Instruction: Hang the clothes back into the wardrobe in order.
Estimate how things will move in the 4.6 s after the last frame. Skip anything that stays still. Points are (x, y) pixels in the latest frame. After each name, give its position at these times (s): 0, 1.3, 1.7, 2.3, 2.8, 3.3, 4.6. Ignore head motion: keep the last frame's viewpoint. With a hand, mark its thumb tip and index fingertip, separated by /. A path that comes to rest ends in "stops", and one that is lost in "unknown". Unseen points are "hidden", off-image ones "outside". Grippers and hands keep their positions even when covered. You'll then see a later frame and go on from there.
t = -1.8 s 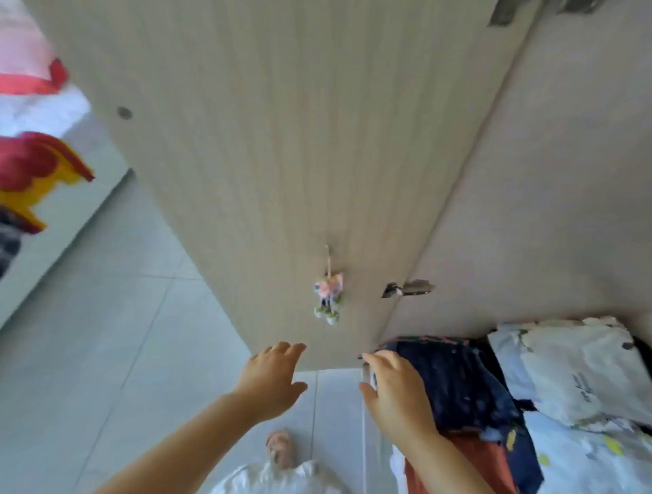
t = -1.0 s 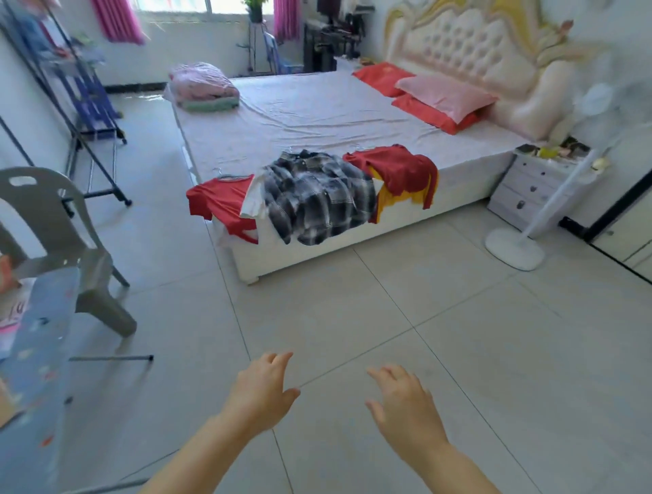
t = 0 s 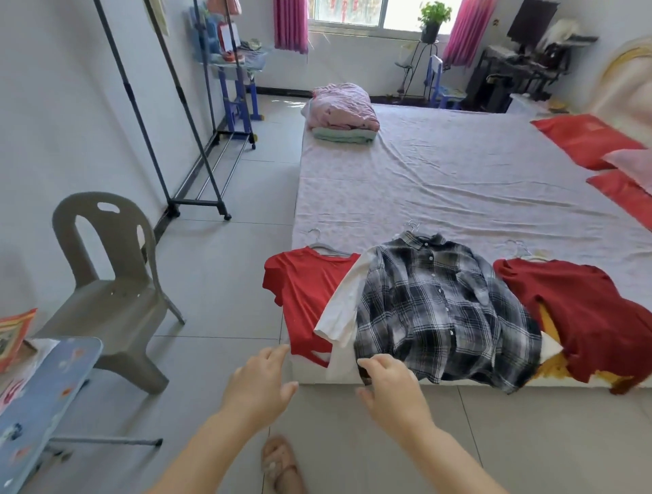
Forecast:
red short-sleeved top on hanger: (311, 295) (318, 300) (316, 290) (224, 372) hidden hidden hidden
left hand: (297, 373)/(287, 336) (296, 231)/(285, 221) (289, 230)/(276, 218) (191, 363)/(152, 344) unknown
right hand: (357, 381)/(355, 355) (328, 247)/(327, 246) (318, 240)/(315, 240) (194, 318)/(195, 316) unknown

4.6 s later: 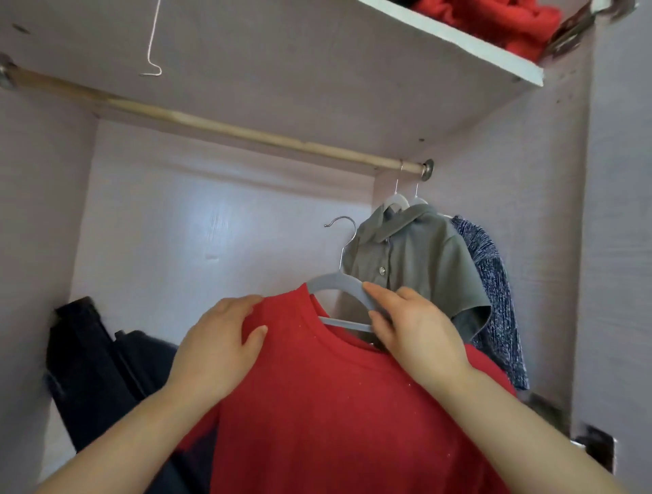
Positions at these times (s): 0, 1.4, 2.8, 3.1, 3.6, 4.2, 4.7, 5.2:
red short-sleeved top on hanger: (346, 428) (372, 316) hidden hidden hidden hidden hidden hidden
left hand: (263, 323)/(263, 293) (292, 270)/(298, 246) unknown
right hand: (368, 309)/(359, 279) (385, 216)/(384, 199) unknown

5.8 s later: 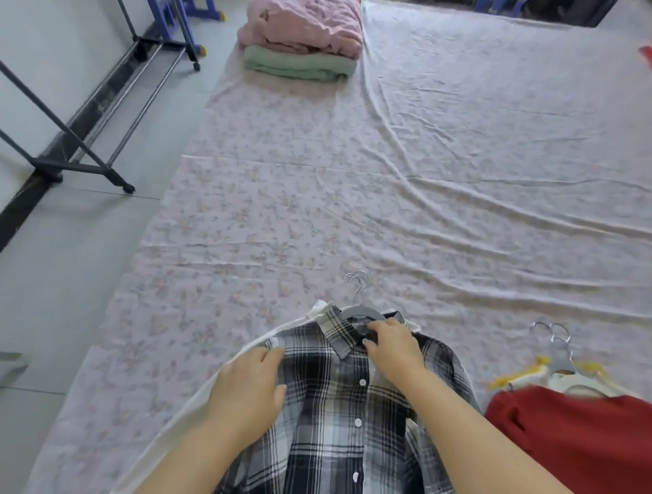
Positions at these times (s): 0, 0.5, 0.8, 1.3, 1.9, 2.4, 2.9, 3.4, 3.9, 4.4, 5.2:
black and white plaid shirt on hanger: (346, 428) (354, 430) (349, 445) outside hidden hidden hidden hidden hidden hidden hidden
left hand: (291, 370)/(287, 328) (297, 361)/(293, 326) (328, 362)/(324, 314) outside unknown
right hand: (365, 335)/(367, 321) (369, 315)/(370, 305) (366, 370)/(365, 357) outside unknown

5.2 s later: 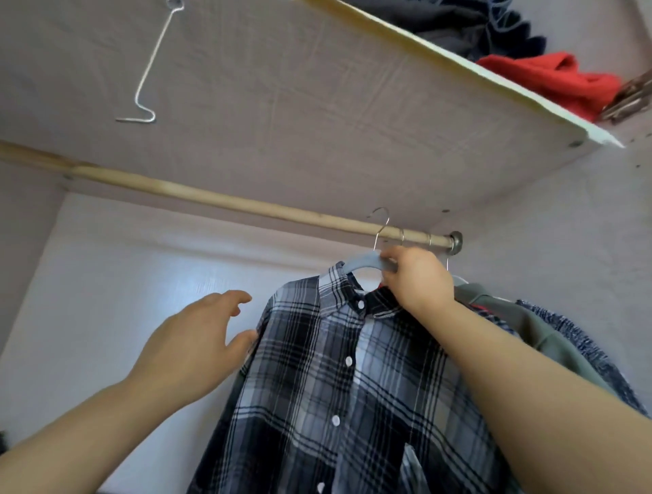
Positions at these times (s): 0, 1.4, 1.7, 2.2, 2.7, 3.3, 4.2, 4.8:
black and white plaid shirt on hanger: (362, 413) outside stops
left hand: (256, 318)/(254, 281) outside unknown
right hand: (390, 262)/(381, 247) outside unknown

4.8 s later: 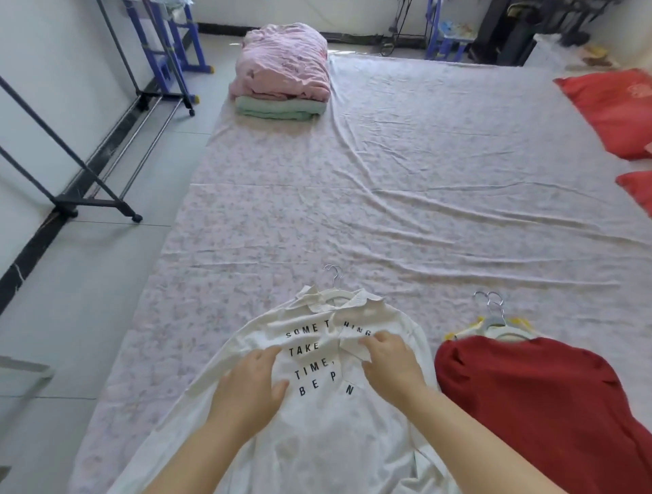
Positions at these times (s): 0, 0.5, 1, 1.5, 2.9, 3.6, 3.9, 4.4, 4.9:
white shirt with black lettering on hanger: (326, 407) (325, 380) (328, 373) (275, 360) hidden hidden hidden hidden hidden
left hand: (287, 370)/(281, 336) (296, 330)/(292, 308) (299, 312)/(295, 288) (205, 294)/(211, 276) unknown
right hand: (368, 356)/(359, 336) (344, 290)/(344, 284) (340, 297)/(341, 293) (252, 318)/(245, 298) unknown

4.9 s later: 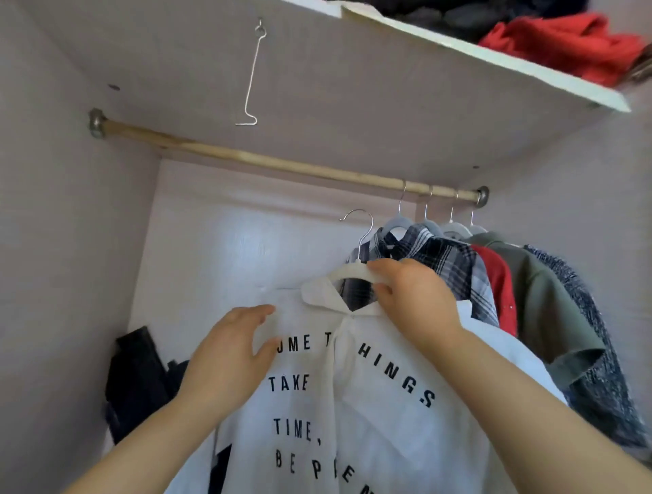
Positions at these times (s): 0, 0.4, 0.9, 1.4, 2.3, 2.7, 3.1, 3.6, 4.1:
white shirt with black lettering on hanger: (351, 428) (347, 331) (368, 329) (379, 368) hidden hidden hidden hidden hidden
left hand: (275, 332)/(274, 298) (281, 283)/(280, 255) (289, 292)/(290, 267) (278, 344)/(276, 315) unknown
right hand: (385, 281)/(372, 267) (392, 216)/(383, 205) (396, 228)/(388, 213) (345, 325)/(336, 298) outside unknown

